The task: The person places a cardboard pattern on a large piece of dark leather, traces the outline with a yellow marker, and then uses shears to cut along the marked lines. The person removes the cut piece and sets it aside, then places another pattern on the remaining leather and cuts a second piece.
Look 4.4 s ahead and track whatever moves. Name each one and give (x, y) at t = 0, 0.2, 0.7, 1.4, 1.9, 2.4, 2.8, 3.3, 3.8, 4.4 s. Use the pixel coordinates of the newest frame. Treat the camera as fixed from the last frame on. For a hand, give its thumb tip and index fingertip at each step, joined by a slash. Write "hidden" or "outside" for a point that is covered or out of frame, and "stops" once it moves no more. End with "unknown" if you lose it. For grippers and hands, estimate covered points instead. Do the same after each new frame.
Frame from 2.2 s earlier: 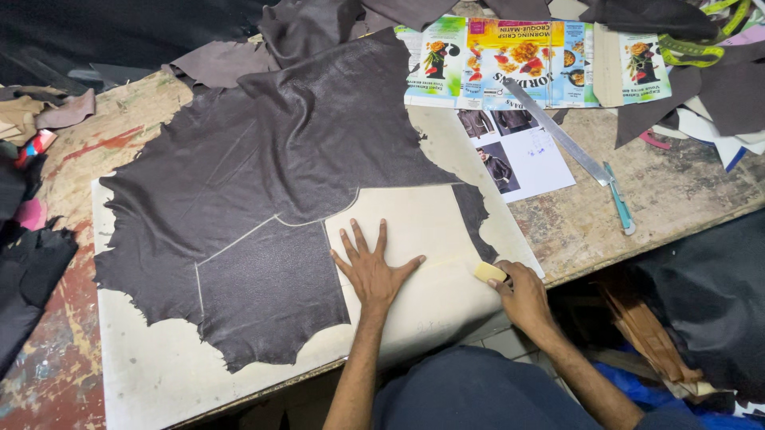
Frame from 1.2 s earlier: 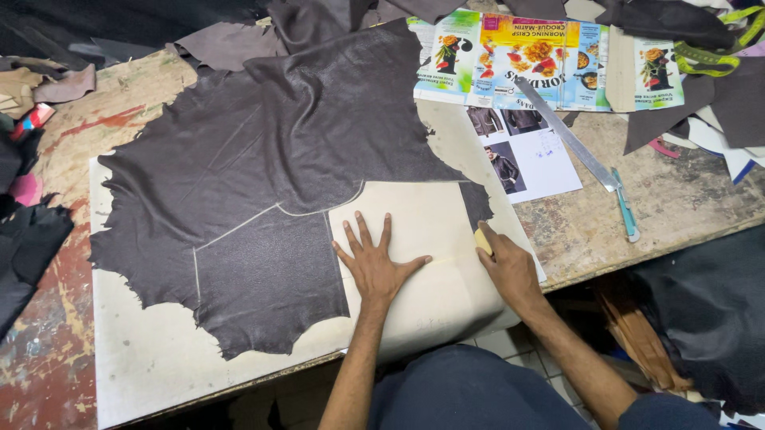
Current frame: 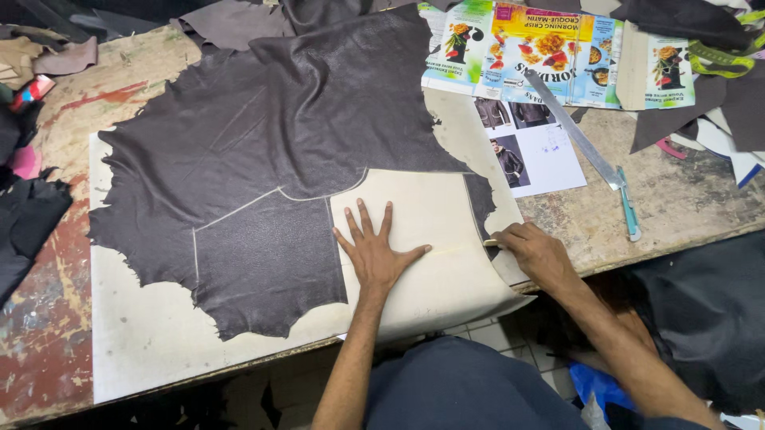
cream cardboard pattern: (433, 284) (433, 284) (433, 284) (433, 284) (433, 284) (429, 277) (428, 286) (440, 274) (272, 180) (308, 218)
yellow tailor's chalk: (490, 242) (488, 239) (425, 230) (333, 258) (329, 260) (529, 281) (512, 315) (583, 275) (362, 30) (522, 269)
left hand: (429, 250)/(388, 205) (430, 248)/(386, 203) (425, 246)/(404, 211) (416, 232)/(399, 200) (420, 233)/(402, 201) (419, 234)/(406, 209) (398, 232)/(369, 210) (350, 233)/(323, 222) (154, 250)/(126, 245) (194, 301)/(158, 317)
right hand: (503, 246)/(498, 237) (508, 241)/(494, 232) (436, 233)/(428, 221) (357, 234)/(374, 205) (350, 253)/(370, 213) (529, 284)/(538, 276) (514, 320)/(519, 308) (593, 283)/(594, 268) (371, 39)/(371, 13) (521, 273)/(530, 264)

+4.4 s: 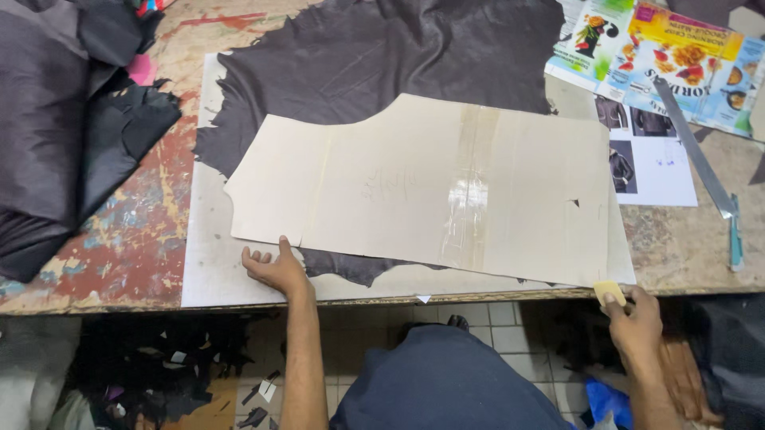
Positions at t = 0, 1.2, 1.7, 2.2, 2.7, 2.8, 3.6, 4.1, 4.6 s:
cream cardboard pattern: (424, 189) (380, 168) (388, 168) (382, 169) (373, 173) (372, 172) (375, 171) (388, 176) (390, 178)
yellow tailor's chalk: (610, 293) (575, 216) (583, 219) (578, 222) (581, 227) (581, 228) (577, 226) (580, 223) (573, 226)
left hand: (284, 241)/(249, 248) (293, 227)/(278, 221) (293, 231)/(278, 224) (290, 232)/(276, 228) (286, 238)/(268, 241) (284, 236)/(267, 235) (287, 230)/(275, 227) (278, 228)/(268, 225) (278, 224)/(268, 220)
right hand: (609, 296)/(618, 290) (576, 220)/(585, 215) (585, 222)/(595, 220) (580, 224)/(587, 221) (581, 230)/(585, 230) (587, 231)/(589, 229) (577, 230)/(585, 225) (579, 228)/(584, 223) (572, 231)/(578, 224)

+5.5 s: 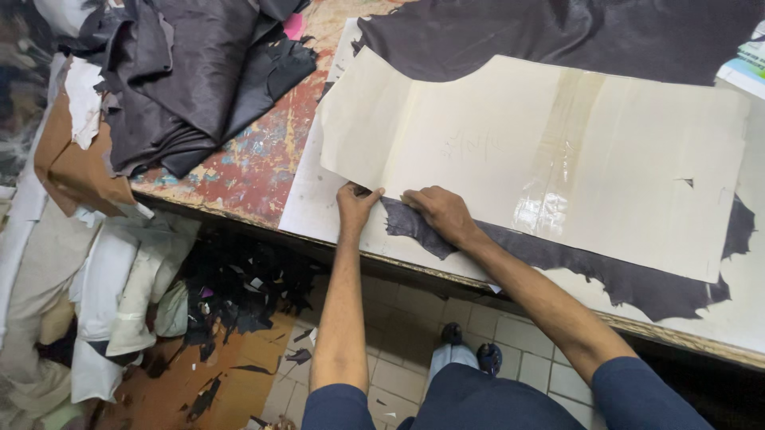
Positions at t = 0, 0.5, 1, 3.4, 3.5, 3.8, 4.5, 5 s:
cream cardboard pattern: (520, 161) (523, 160) (519, 155) (429, 149) (519, 139) outside hidden hidden
yellow tailor's chalk: (405, 199) (407, 204) (381, 194) outside stops
right hand: (411, 204)/(407, 195) (422, 209)/(409, 198) (390, 201)/(378, 191) (613, 283)/(639, 257) (687, 285)/(709, 269) outside outside outside

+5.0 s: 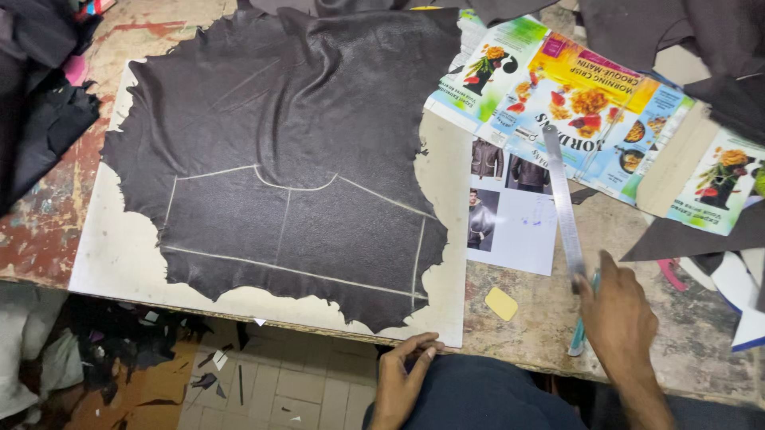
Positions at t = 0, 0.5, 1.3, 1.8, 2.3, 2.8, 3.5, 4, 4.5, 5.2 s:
teal utility knife: (581, 325) (598, 314) (423, 207) (415, 218) (420, 234) (411, 277) (429, 304) (384, 226) (164, 230) (134, 232)
small dark leather offcut: hidden hidden hidden hidden (423, 219) (420, 229) (405, 212) (219, 381) hidden hidden
left hand: (431, 350)/(435, 335) (412, 197)/(431, 189) (421, 190)/(424, 142) (423, 182)/(424, 141) (430, 211)/(434, 201) (434, 204)/(436, 194) (423, 185)/(421, 183) (208, 345)/(195, 343) (126, 240)/(122, 248) (115, 241)/(116, 247)
right hand: (577, 286)/(606, 261) (589, 325)/(617, 322) (414, 214)/(425, 196) (408, 225)/(417, 207) (409, 239)/(419, 221) (403, 278)/(411, 259) (421, 313)/(423, 286) (387, 242)/(395, 221) (170, 241)/(157, 227) (138, 238)/(121, 229)

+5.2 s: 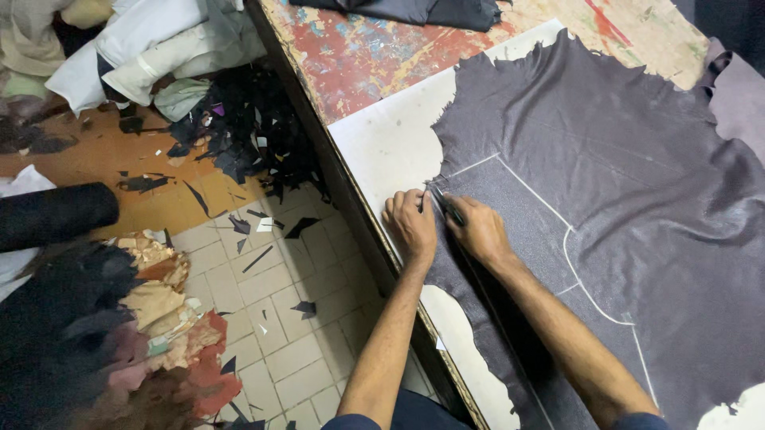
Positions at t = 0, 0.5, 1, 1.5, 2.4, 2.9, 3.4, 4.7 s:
teal utility knife: (448, 205) (439, 194) (439, 190) (444, 198) (438, 203) (475, 278) (521, 369) outside
long dark leather strip: hidden hidden hidden hidden hidden (449, 284) (470, 318) (415, 368)
left hand: (429, 195)/(422, 198) (425, 188)/(419, 193) (425, 180)/(420, 183) (426, 189)/(419, 182) (425, 191)/(420, 184) (414, 191)/(413, 188) (397, 197)/(398, 197) (283, 330)/(275, 327)
right hand: (449, 218)/(447, 195) (440, 203)/(436, 185) (442, 204)/(439, 181) (444, 208)/(441, 188) (443, 218)/(437, 196) (476, 290)/(469, 269) (520, 381)/(512, 358) outside

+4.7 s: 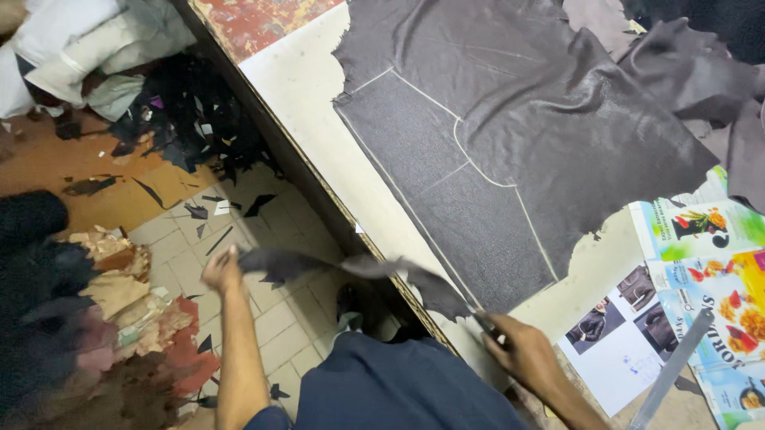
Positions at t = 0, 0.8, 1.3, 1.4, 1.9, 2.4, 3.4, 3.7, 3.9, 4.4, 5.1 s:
teal utility knife: (489, 327) (482, 122) (419, 63) (413, 61) (446, 89) (491, 132) (488, 156) (496, 164) (502, 173) (514, 176) (526, 193)
left hand: (233, 241)/(226, 240) (354, 81)/(350, 65) (388, 47)/(405, 41) (385, 46)/(404, 40) (379, 45)/(400, 40) (384, 52)/(402, 46) (455, 118)/(478, 113) (433, 109)/(462, 96) (427, 107)/(453, 93) (432, 102)/(455, 93) (510, 186)/(508, 152)
right hand: (486, 337)/(481, 309) (484, 134)/(477, 112) (422, 68)/(412, 57) (417, 67)/(409, 56) (449, 96)/(438, 82) (504, 138)/(486, 124) (488, 166)/(483, 149) (496, 176)/(488, 158) (506, 183)/(494, 164) (541, 179)/(508, 170) (527, 204)/(523, 186)

